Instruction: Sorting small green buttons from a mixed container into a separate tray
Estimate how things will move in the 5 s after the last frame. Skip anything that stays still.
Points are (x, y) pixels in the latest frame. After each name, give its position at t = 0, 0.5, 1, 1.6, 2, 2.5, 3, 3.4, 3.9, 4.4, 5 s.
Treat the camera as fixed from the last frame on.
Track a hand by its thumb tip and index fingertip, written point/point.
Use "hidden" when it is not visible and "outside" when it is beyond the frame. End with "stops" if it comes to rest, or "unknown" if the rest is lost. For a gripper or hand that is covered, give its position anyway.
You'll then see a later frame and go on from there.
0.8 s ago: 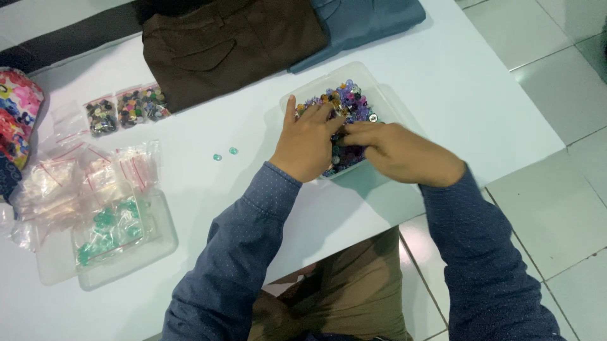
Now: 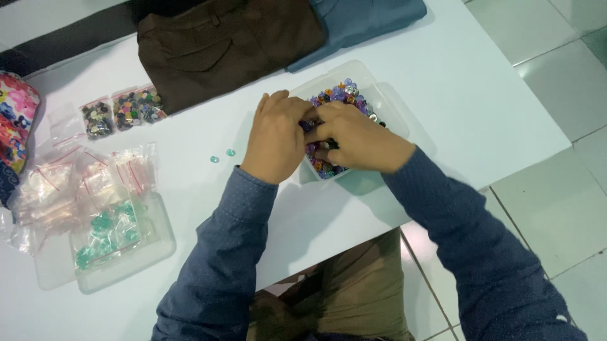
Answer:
left hand: (294, 125)/(309, 108) (292, 129)/(306, 106) (290, 137)/(299, 103) (311, 143)/(321, 139) (317, 135)/(322, 136) (312, 126)/(322, 140) (305, 114)/(309, 109) (318, 125)/(322, 121) (304, 122)/(311, 118) (304, 126)/(308, 123) (310, 127)/(308, 122)
right hand: (317, 154)/(309, 147) (350, 117)/(340, 112) (334, 123)/(321, 117) (359, 115)/(337, 113) (357, 116)/(342, 119) (363, 114)/(342, 112) (344, 123)/(327, 120) (384, 127)/(346, 124) (343, 127)/(330, 120) (337, 129)/(332, 117) (337, 127)/(324, 122)

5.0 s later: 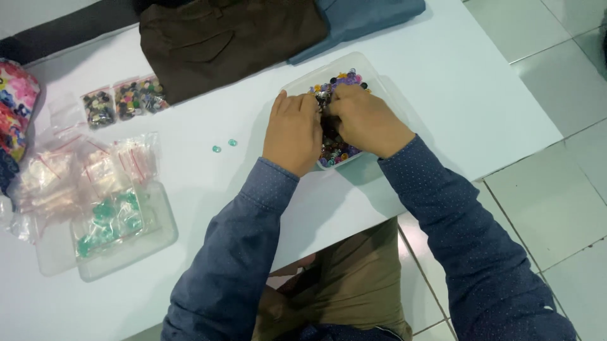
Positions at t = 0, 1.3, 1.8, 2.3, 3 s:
left hand: (316, 119)/(315, 114) (337, 117)/(340, 109) (325, 123)/(323, 122) (329, 131)/(328, 122) (286, 137)/(284, 130)
right hand: (342, 120)/(330, 115) (363, 115)/(350, 111) (356, 123)/(348, 108) (350, 116)/(344, 109) (291, 123)/(283, 114)

